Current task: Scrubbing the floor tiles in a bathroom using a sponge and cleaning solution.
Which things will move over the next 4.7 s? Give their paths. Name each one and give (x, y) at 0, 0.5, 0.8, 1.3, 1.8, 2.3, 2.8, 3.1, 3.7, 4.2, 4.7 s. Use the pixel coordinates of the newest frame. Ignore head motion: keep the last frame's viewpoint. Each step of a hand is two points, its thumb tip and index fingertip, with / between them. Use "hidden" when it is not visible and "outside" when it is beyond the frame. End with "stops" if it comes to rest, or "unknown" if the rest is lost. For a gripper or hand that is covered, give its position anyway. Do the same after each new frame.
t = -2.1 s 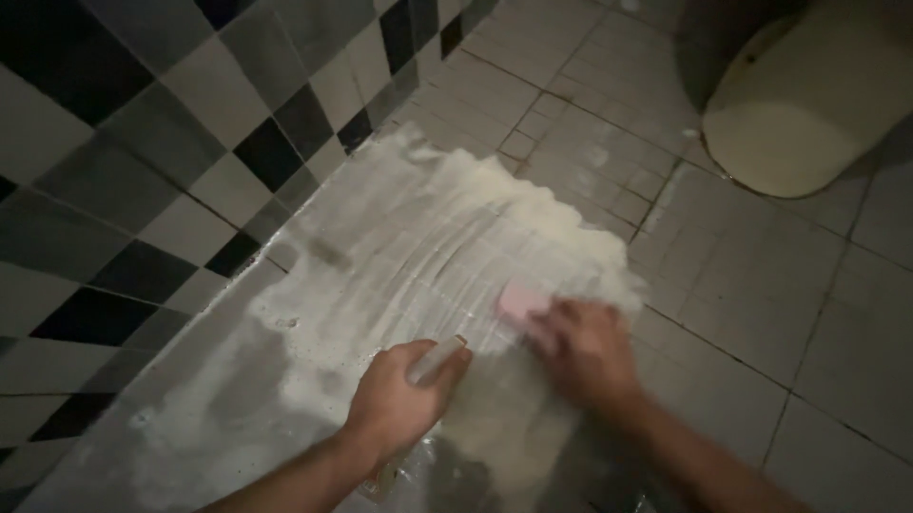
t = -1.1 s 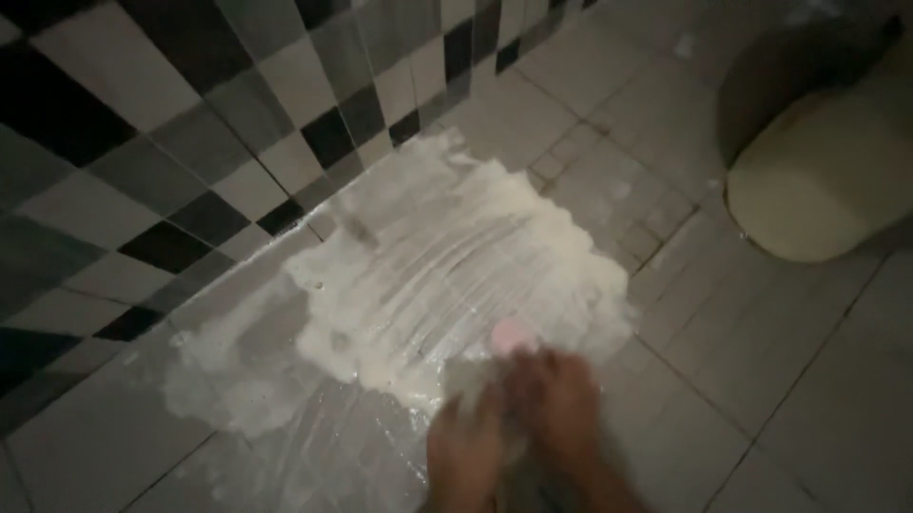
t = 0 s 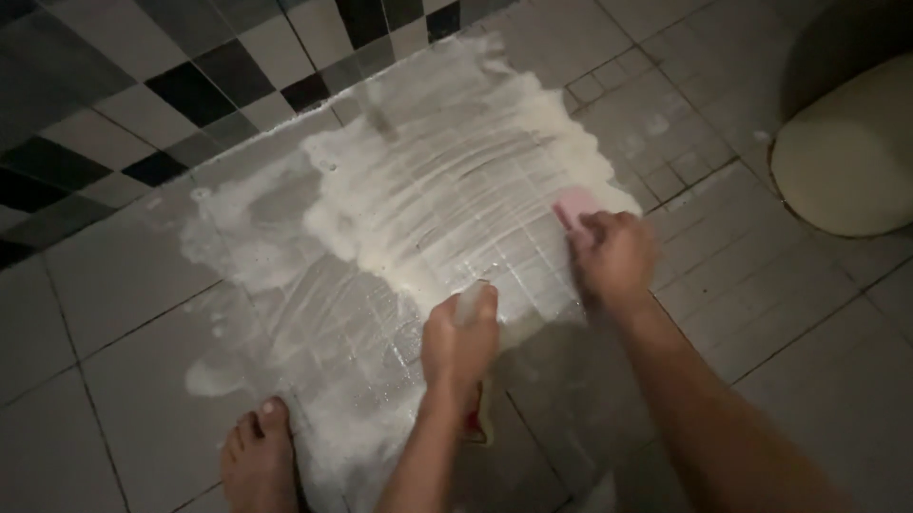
pink scrub brush: (578, 215) (524, 234) (517, 230) (580, 204) (506, 228) (503, 214) (514, 221) (506, 201) (507, 203) (491, 199) (515, 202)
spray bottle of cleaner: (475, 396) (491, 388) (483, 384) (469, 380) (453, 358) (443, 307) (440, 337) (451, 351) (459, 340) (449, 307) (444, 328)
left hand: (491, 288)/(484, 306) (488, 281)/(486, 298) (473, 276)/(468, 292) (453, 276)/(440, 289) (461, 260)/(464, 280) (452, 206)/(460, 226) (443, 243)/(452, 255) (455, 259)/(461, 260) (466, 247)/(476, 254) (456, 216)/(465, 223) (452, 237)/(459, 245)
right hand: (576, 233)/(583, 221) (521, 259)/(528, 241) (518, 257)/(523, 243) (569, 229)/(581, 217) (506, 250)/(514, 234) (500, 240)/(506, 220) (519, 245)/(525, 232) (507, 223)/(516, 209) (507, 225)/(517, 211) (493, 221)/(502, 207) (513, 222)/(525, 210)

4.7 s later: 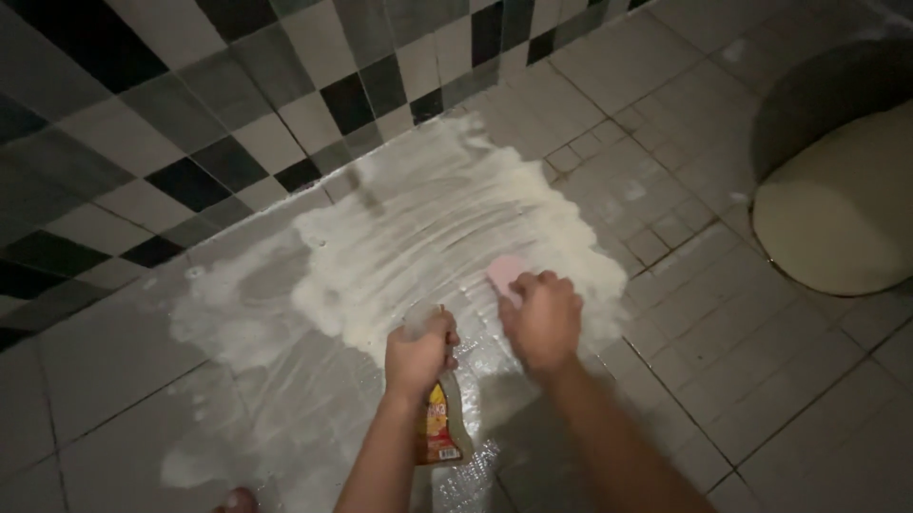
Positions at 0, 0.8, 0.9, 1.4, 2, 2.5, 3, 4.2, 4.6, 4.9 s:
pink scrub brush: (508, 278) (453, 342) (476, 315) (457, 367) (450, 290) (520, 206) (440, 212) (405, 268) (467, 249) (427, 296)
spray bottle of cleaner: (439, 409) (432, 418) (431, 419) (431, 418) (416, 390) (392, 370) (366, 357) (379, 359) (385, 379) (391, 383)
left hand: (446, 315)/(454, 322) (439, 322)/(448, 331) (439, 322)/(448, 331) (438, 320)/(447, 331) (424, 288)/(430, 313) (398, 272)/(406, 297) (368, 258)/(368, 270) (370, 260)/(378, 264) (384, 282)/(391, 287) (396, 285)/(405, 287)
right hand: (507, 299)/(518, 286) (448, 363)/(452, 343) (483, 339)/(487, 326) (456, 375)/(460, 358) (456, 314)/(460, 312) (517, 223)/(528, 212) (443, 230)/(451, 228) (415, 287)/(418, 268) (472, 274)/(476, 267) (431, 321)/(436, 305)

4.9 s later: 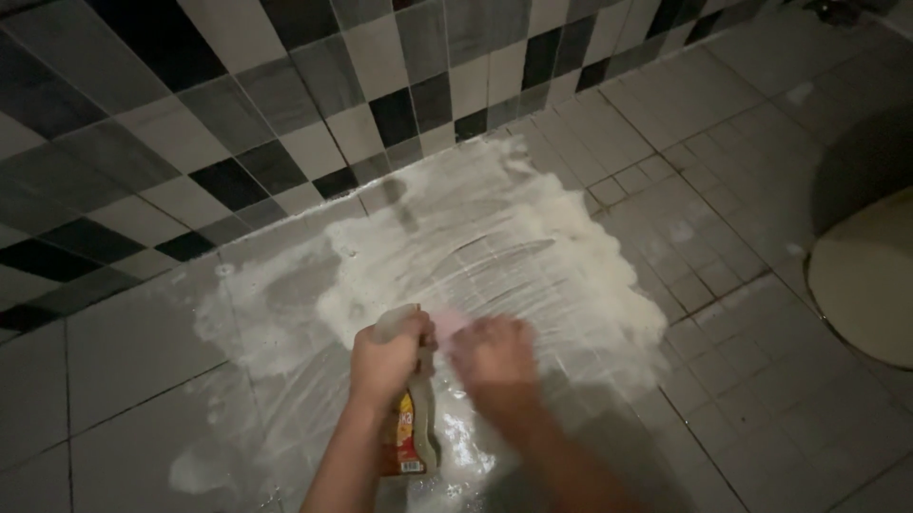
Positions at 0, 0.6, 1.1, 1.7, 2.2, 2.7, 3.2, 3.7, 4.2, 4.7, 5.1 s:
pink scrub brush: (451, 328) (498, 406) (692, 359) (720, 421) (734, 419) (787, 481) outside outside (583, 459) outside (476, 441)
spray bottle of cleaner: (408, 418) (462, 383) (578, 289) (545, 384) (578, 396) (552, 448) (486, 491) (470, 482) (455, 446) (431, 412) (432, 414)
left hand: (422, 316)/(431, 318) (516, 298)/(515, 314) (605, 306)/(580, 279) (647, 397)/(615, 364) (682, 418)/(636, 413) (690, 463)/(638, 431) outside/(560, 499) outside/(565, 505) (567, 436)/(547, 375) (531, 399)/(520, 344) (532, 399)/(523, 347)
right hand: (453, 354)/(459, 338) (478, 426)/(482, 405) (693, 369)/(713, 367) (727, 419)/(743, 440) (751, 420)/(760, 437) (811, 488)/(815, 497) outside outside (557, 464)/(582, 473) outside (452, 459)/(470, 443)

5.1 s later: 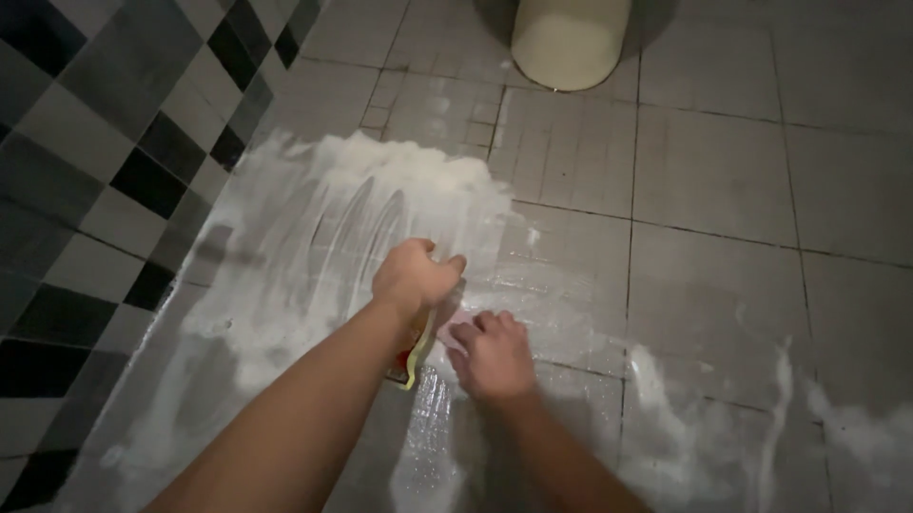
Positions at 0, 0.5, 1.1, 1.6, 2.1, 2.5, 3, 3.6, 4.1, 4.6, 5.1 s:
pink scrub brush: (458, 326) (491, 321) (603, 283) (487, 242) (553, 226) (492, 206) (534, 193) (557, 194) (523, 198) (615, 210) (524, 201)
spray bottle of cleaner: (415, 342) (424, 323) (405, 308) (426, 291) (424, 267) (418, 262) (422, 242) (402, 241) (403, 259) (429, 260) (453, 288)
left hand: (460, 259)/(427, 243) (470, 243)/(436, 228) (449, 229)/(416, 216) (465, 220)/(433, 210) (465, 189)/(440, 192) (455, 189)/(432, 190) (445, 162)/(433, 170) (430, 158)/(411, 157) (432, 178)/(409, 173) (490, 193)/(473, 205) (506, 216)/(476, 214)
right hand: (456, 352)/(456, 332) (488, 346)/(494, 328) (584, 301)/(598, 289) (480, 264)/(490, 252) (540, 245)/(552, 234) (480, 216)/(497, 216) (523, 209)/(537, 206) (549, 209)/(564, 202) (512, 216)/(523, 211) (607, 225)/(623, 219) (516, 222)/(528, 210)

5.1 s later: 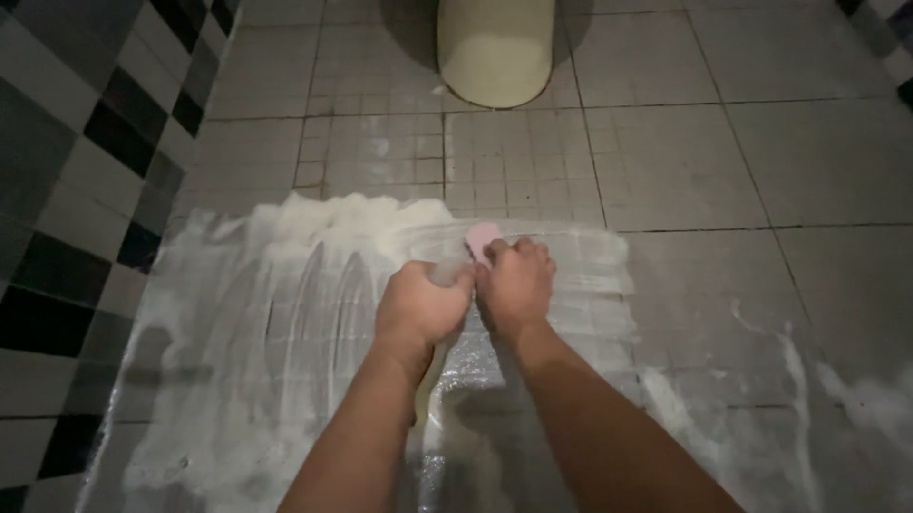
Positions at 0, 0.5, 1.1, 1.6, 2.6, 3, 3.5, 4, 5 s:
pink scrub brush: (484, 244) (598, 254) (535, 279) (445, 326) (473, 379) (531, 372) (564, 297) (539, 272) (495, 228)
spray bottle of cleaner: (431, 365) (377, 371) (344, 373) (383, 375) (392, 389) (392, 387) (388, 376) (389, 376) (411, 355)
left hand: (472, 273)/(436, 274) (423, 271)/(400, 278) (395, 282)/(352, 271) (444, 292)/(398, 274) (461, 319)/(415, 290) (454, 313)/(409, 288) (452, 297)/(415, 293) (443, 291)/(404, 288) (452, 257)/(446, 277)
right hand: (480, 268)/(489, 253) (585, 276)/(601, 268) (529, 299)/(540, 288) (441, 346)/(447, 325) (478, 415)/(478, 388) (529, 406)/(534, 379) (559, 319)/(568, 308) (445, 306)/(449, 290) (492, 247)/(502, 237)

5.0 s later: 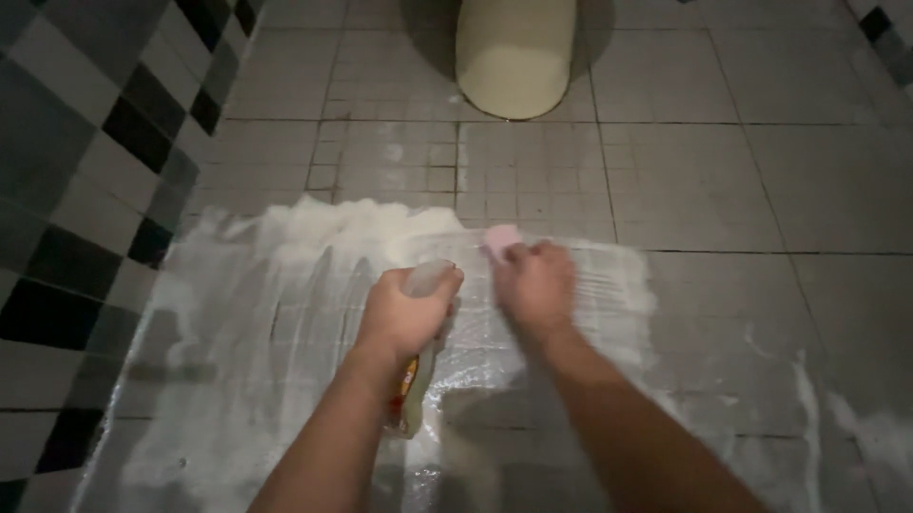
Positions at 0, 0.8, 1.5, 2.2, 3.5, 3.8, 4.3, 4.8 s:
pink scrub brush: (502, 245) (506, 261) (486, 333) (444, 405) (651, 384) (449, 416) (649, 367) (482, 309)
spray bottle of cleaner: (412, 375) (416, 379) (407, 384) (408, 396) (395, 430) (402, 423) (400, 410) (405, 384)
left hand: (458, 276)/(451, 295) (468, 282)/(444, 295) (481, 321)/(465, 310) (505, 349)/(467, 353) (478, 361)/(443, 340) (481, 349)/(444, 338) (477, 331)/(427, 312) (462, 289)/(411, 279)
right hand: (498, 264)/(509, 254) (502, 282)/(513, 269) (477, 352)/(480, 344) (437, 412)/(441, 397) (648, 414)/(657, 393) (448, 437)/(449, 408) (635, 398)/(644, 377) (481, 341)/(485, 326)

